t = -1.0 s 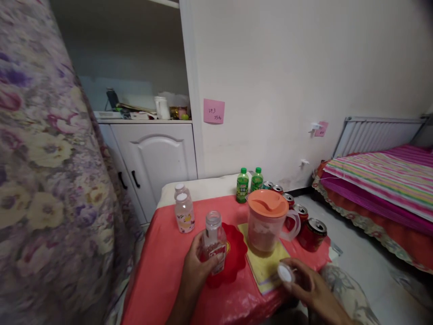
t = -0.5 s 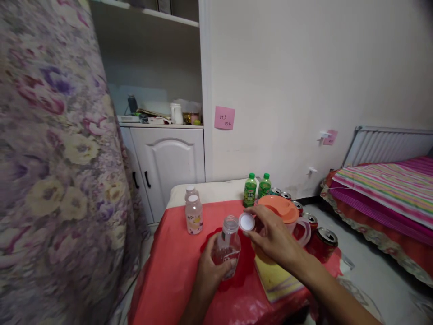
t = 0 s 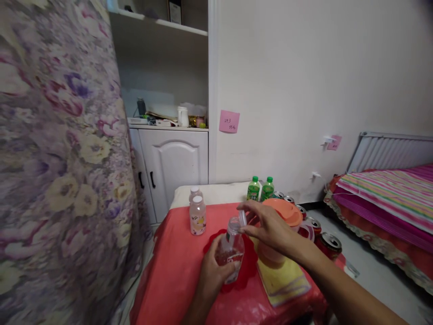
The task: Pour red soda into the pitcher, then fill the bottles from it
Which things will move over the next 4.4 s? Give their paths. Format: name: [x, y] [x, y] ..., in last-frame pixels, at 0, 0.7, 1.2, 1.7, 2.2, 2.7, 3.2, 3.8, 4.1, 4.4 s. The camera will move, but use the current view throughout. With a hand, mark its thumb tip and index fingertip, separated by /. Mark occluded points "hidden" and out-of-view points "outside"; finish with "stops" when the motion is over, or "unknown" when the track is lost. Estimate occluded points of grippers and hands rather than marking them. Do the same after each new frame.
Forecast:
clear bottle with red label: [231, 251] [233, 255] [233, 252] [232, 252] [232, 252] [232, 251] [231, 249] [230, 250] [232, 233] [252, 198]
white bottle cap: [242, 218] [240, 224] [239, 222] [237, 222] [236, 221] [236, 221] [236, 222] [235, 224] [241, 203] [258, 177]
left hand: [238, 262]/[228, 235] [237, 266]/[231, 237] [237, 264]/[229, 236] [236, 262]/[228, 236] [236, 263]/[228, 235] [235, 262]/[227, 234] [234, 262]/[226, 235] [233, 262]/[226, 236] [225, 246]/[210, 227] [222, 247]/[211, 231]
right hand: [242, 230]/[236, 211] [246, 231]/[228, 225] [239, 231]/[237, 225] [239, 228]/[230, 220] [236, 228]/[233, 220] [233, 228]/[236, 220] [235, 230]/[234, 222] [235, 234]/[226, 219] [237, 211]/[233, 205] [254, 182]/[253, 179]

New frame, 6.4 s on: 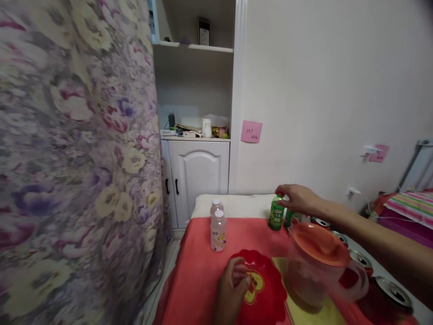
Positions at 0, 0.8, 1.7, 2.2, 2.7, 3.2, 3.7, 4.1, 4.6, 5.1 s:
clear bottle with yellow label: [219, 232] [217, 236] [244, 285] [250, 285] [255, 282] [260, 282] [258, 283] [259, 284] [260, 280] [251, 269]
white bottle cap: [219, 214] [220, 214] [266, 283] [279, 295] [285, 290] [291, 289] [291, 291] [292, 289] [321, 314] outside
left hand: [248, 279]/[243, 263] [229, 281]/[225, 264] [238, 306]/[235, 268] [235, 308]/[238, 268] [248, 303]/[246, 266] [256, 301]/[251, 264] [258, 303]/[252, 265] [258, 303]/[253, 265] [260, 302]/[253, 262] [266, 289]/[249, 257]
right hand: [279, 202]/[276, 195] [217, 222]/[218, 217] [265, 296]/[258, 266] [276, 302]/[268, 278] [282, 303]/[277, 273] [289, 297]/[281, 272] [291, 305]/[279, 273] [287, 301]/[282, 272] outside/[308, 295] outside

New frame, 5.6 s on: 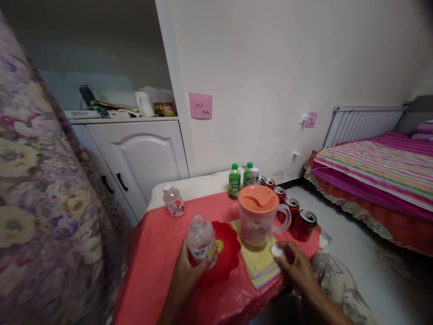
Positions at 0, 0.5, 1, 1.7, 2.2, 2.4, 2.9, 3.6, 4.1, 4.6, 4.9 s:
clear pitcher with orange lid: [257, 217] [257, 217] [256, 217] [253, 218] [255, 217] [255, 217] [255, 219] [250, 231] [247, 232] [248, 226] [247, 224]
left hand: [209, 253]/[199, 234] [214, 250]/[202, 235] [214, 252]/[203, 235] [212, 251]/[201, 235] [211, 250]/[200, 235] [211, 251]/[200, 235] [211, 252]/[201, 236] [211, 259]/[202, 234] [212, 264]/[204, 234] [212, 267]/[206, 236] [212, 268]/[205, 236]
right hand: [277, 256]/[278, 248] [289, 252]/[287, 241] [282, 216]/[278, 214] [277, 200]/[278, 214] [279, 206]/[267, 199] [277, 206]/[266, 199] [281, 210]/[276, 215] [270, 201]/[277, 214] [257, 195]/[271, 207] [249, 192]/[266, 199] [244, 190]/[262, 196]

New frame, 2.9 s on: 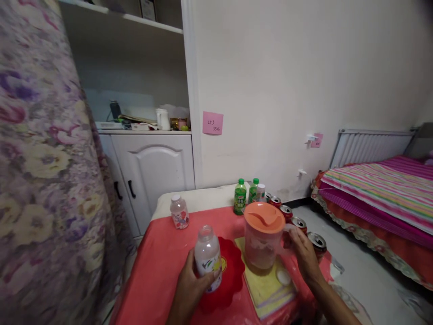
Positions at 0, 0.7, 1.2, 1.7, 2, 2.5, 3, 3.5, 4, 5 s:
clear pitcher with orange lid: [262, 237] [258, 249] [256, 248] [257, 242] [257, 240] [255, 237] [256, 235] [257, 233] stops
left hand: [217, 268]/[207, 249] [216, 276]/[208, 247] [217, 281]/[210, 248] [217, 285]/[212, 251] [217, 286]/[211, 250] [218, 286]/[211, 249] [219, 287]/[213, 250] [218, 289]/[214, 250] [219, 287]/[214, 250] [217, 291]/[214, 250]
right hand: [290, 229]/[284, 234] [279, 218]/[285, 233] [267, 211]/[280, 224] [259, 207]/[275, 216] [254, 205]/[271, 213] [248, 204]/[267, 208] [246, 203]/[266, 206] [247, 204]/[265, 205] [245, 204]/[264, 204] [240, 203]/[261, 201]

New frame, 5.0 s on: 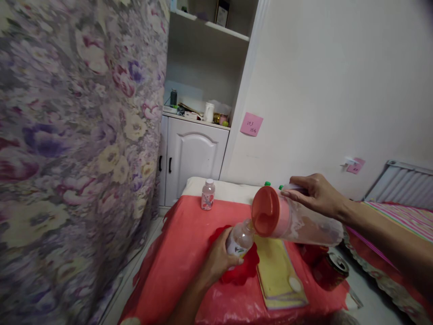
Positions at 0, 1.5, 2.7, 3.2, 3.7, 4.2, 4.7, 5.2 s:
clear bottle with yellow label: [240, 239] [240, 240] [238, 241] [232, 237] [230, 234] [230, 233] [230, 235] [231, 236]
clear pitcher with orange lid: [295, 219] [297, 217] [292, 223] [280, 229] [282, 232] [283, 234] [280, 237] [280, 237]
left hand: [240, 262]/[240, 230] [240, 261]/[239, 230] [239, 260]/[238, 231] [238, 253]/[233, 228] [238, 245]/[229, 226] [238, 242]/[229, 225] [238, 245]/[229, 227] [239, 247]/[231, 229]
right hand: [283, 193]/[302, 198] [285, 191]/[304, 196] [285, 194]/[304, 202] [304, 202]/[311, 218] unknown

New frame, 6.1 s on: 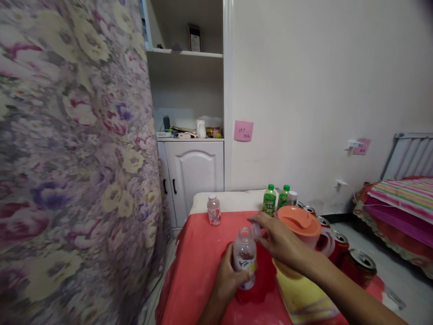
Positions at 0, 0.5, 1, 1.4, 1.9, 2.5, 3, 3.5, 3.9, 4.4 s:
white bottle cap: [256, 231] [249, 233] [249, 234] [247, 233] stops
right hand: [260, 238]/[247, 221] [254, 240]/[238, 229] [254, 239]/[238, 235] [250, 241]/[240, 233] [250, 239]/[240, 229] [246, 241]/[247, 230] [246, 240]/[246, 228] [241, 238]/[245, 227] [243, 238]/[242, 228] [245, 238]/[241, 228]

